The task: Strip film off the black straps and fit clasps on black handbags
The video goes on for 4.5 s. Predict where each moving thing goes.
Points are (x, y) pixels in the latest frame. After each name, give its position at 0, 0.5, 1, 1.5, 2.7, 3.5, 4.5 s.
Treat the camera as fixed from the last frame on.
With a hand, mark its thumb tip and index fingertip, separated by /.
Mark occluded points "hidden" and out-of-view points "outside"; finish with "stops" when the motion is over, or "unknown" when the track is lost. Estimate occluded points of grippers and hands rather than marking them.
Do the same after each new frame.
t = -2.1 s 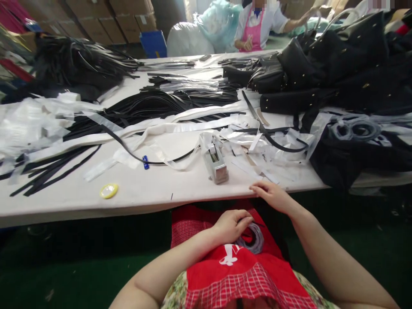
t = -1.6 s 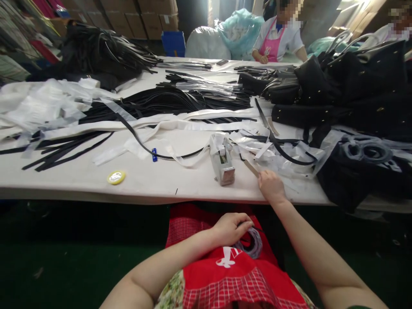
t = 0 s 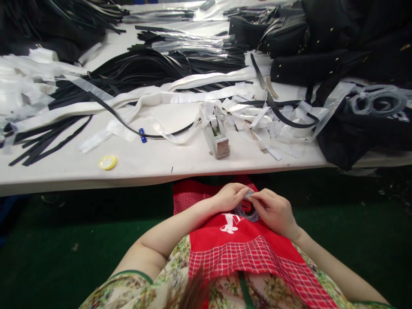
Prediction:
coiled film-wrapped strap: (247, 207) (254, 212) (253, 211) (256, 213) (243, 189) (235, 187) (231, 171)
small paper strip: (251, 197) (254, 192) (254, 191) (257, 197) (241, 188) (232, 188) (229, 172)
left hand: (250, 189)/(254, 197) (256, 197)/(254, 207) (255, 196)/(254, 199) (257, 202)/(251, 190) (245, 194)/(246, 189) (232, 195)/(236, 186) (231, 178)/(232, 168)
right hand: (252, 199)/(249, 199) (255, 182)/(252, 190) (255, 188)/(250, 191) (260, 195)/(254, 197) (253, 183)/(243, 172) (226, 150)/(230, 156) (232, 176)/(236, 183)

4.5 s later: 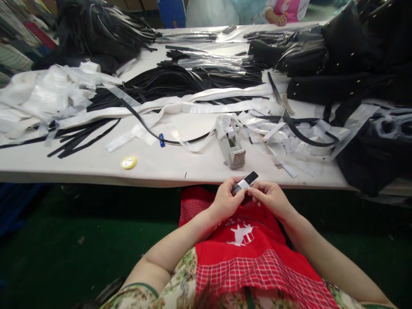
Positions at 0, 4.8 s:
left hand: (246, 190)/(247, 181) (219, 168)/(218, 156)
right hand: (247, 189)/(250, 196) (339, 93)/(357, 79)

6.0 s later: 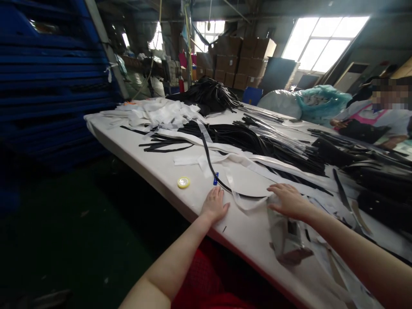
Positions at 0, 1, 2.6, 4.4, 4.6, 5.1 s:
long white film strip: (243, 162) (243, 162) (253, 178) (266, 176) (272, 177) (261, 175)
left hand: (229, 204)/(222, 191) (228, 203)/(222, 191) (228, 203)/(223, 191) (251, 174)/(247, 169) (246, 177)/(244, 166) (247, 195)/(244, 178)
right hand: (272, 205)/(268, 191) (277, 170)/(279, 164) (283, 179)/(282, 179) (308, 188)/(311, 186) (313, 187)/(314, 181) (346, 248)/(340, 232)

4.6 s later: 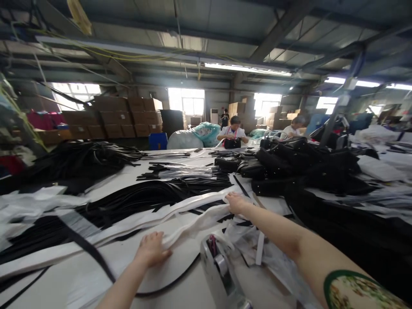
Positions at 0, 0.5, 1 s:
long white film strip: (196, 223) (180, 238) (180, 238)
left hand: (167, 250)/(162, 235) (168, 295)/(157, 266) unknown
right hand: (227, 208)/(226, 200) (266, 255)/(257, 242) (325, 303)/(316, 278)

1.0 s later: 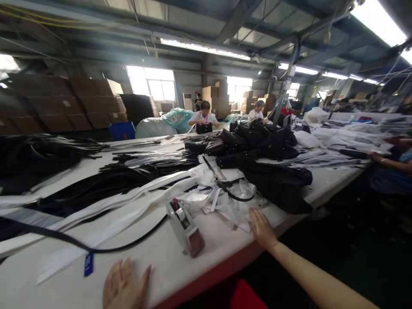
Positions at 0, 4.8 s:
right hand: (249, 221)/(248, 211) (278, 146)/(277, 148)

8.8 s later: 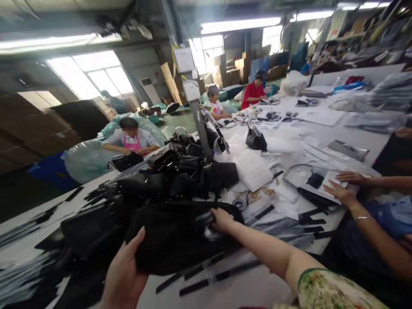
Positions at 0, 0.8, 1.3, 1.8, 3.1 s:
black fabric bag of coiled straps: (183, 236) (199, 238) (192, 238) (193, 235) (175, 231)
right hand: (213, 226)/(207, 212) (234, 196)/(235, 192) (232, 229)/(222, 217) (215, 233)/(213, 226) (217, 216)/(213, 208)

